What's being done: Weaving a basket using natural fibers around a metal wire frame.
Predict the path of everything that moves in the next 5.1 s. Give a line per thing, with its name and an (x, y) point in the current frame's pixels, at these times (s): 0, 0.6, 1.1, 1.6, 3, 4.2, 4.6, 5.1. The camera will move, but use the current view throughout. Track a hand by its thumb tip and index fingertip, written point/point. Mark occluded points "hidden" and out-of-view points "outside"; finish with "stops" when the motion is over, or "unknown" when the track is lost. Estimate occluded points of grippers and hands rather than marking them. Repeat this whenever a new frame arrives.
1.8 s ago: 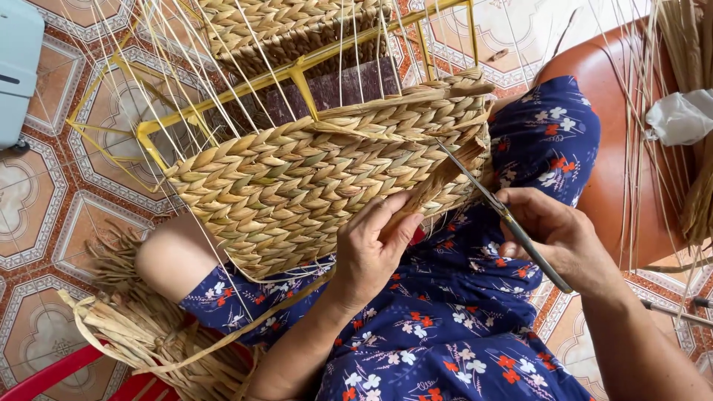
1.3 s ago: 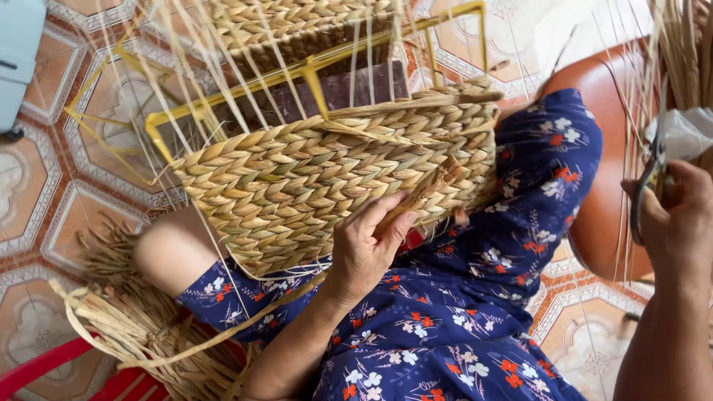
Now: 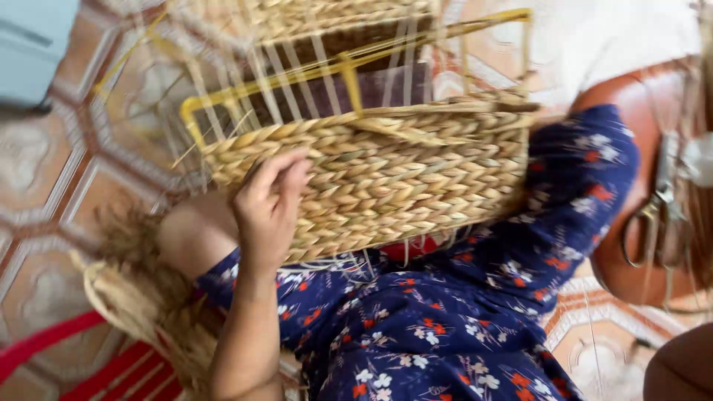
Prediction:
woven basket on yellow wire frame: (368, 162) (343, 178) (348, 175) (349, 170) (343, 171) (335, 173) (339, 165) (337, 165)
long dried fiber strand: hidden (525, 154) (529, 147) (524, 145) (522, 130) (515, 135) (437, 179) (503, 152)
left hand: (300, 164)/(304, 150) (339, 119)/(339, 125) (339, 121)/(337, 134) (324, 114)/(336, 126) (349, 112)/(351, 117) (344, 119)/(344, 114) (357, 129)/(364, 125) (353, 109)/(359, 114)
right hand: (634, 113)/(637, 108) (371, 132)/(372, 118) (360, 109)/(369, 110) (353, 106)/(353, 106) (391, 143)/(385, 128) (427, 75)/(422, 90) (422, 118)/(422, 91) (405, 169)/(414, 147)

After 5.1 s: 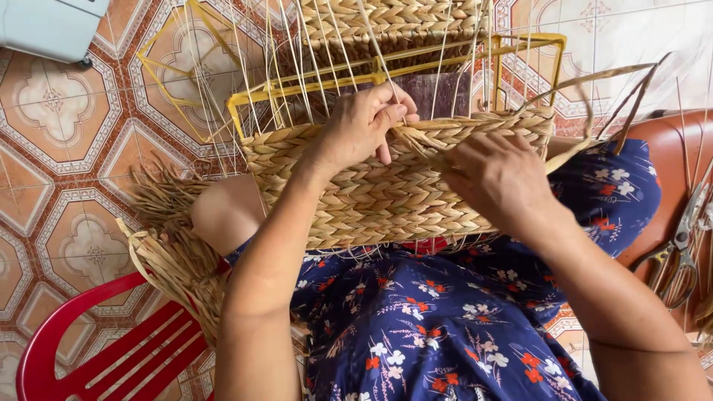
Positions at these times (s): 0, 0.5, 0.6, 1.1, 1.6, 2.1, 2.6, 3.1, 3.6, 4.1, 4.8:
long dried fiber strand: (551, 163) (536, 69) (525, 51) (542, 45) (576, 100) (583, 148) (655, 130) (608, 161) (542, 172) (532, 155) (538, 54)
left hand: (404, 101)/(408, 106) (422, 110)/(414, 113) (420, 108)/(411, 109) (412, 111)/(415, 109) (428, 114)/(433, 113) (424, 100)/(419, 78) (452, 108)/(444, 111) (430, 103)/(431, 86) (437, 95)/(442, 96) (425, 86)/(427, 81) (450, 96)/(449, 99)
right hand: (449, 167)/(461, 147) (452, 119)/(462, 98) (452, 127)/(453, 113) (500, 69)/(479, 84) (494, 121)/(508, 105) (460, 153)/(479, 136) (514, 94)/(515, 80) (458, 83)/(460, 71) (521, 78)/(499, 62) (500, 118)/(519, 108) (493, 106)/(492, 94)

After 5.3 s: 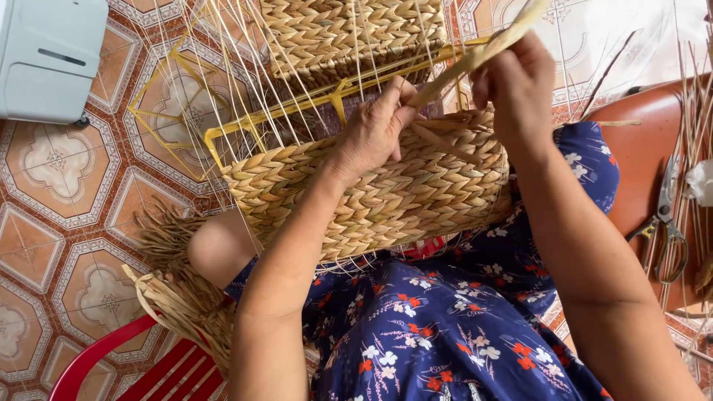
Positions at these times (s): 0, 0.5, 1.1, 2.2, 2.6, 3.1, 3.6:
long dried fiber strand: (496, 45) (585, 86) (508, 101) (485, 117) (476, 128) stops
left hand: (412, 108)/(413, 100) (424, 112)/(424, 111) (396, 89)/(400, 83) (429, 108)/(421, 90) (432, 98)/(433, 96) (445, 97)/(446, 101) (440, 96)/(435, 78)
right hand: (480, 62)/(469, 64) (513, 63)/(489, 59) (501, 115)/(526, 99) (451, 93)/(446, 82) (525, 66)/(507, 78) (471, 112)/(480, 102) (484, 138)/(495, 124)

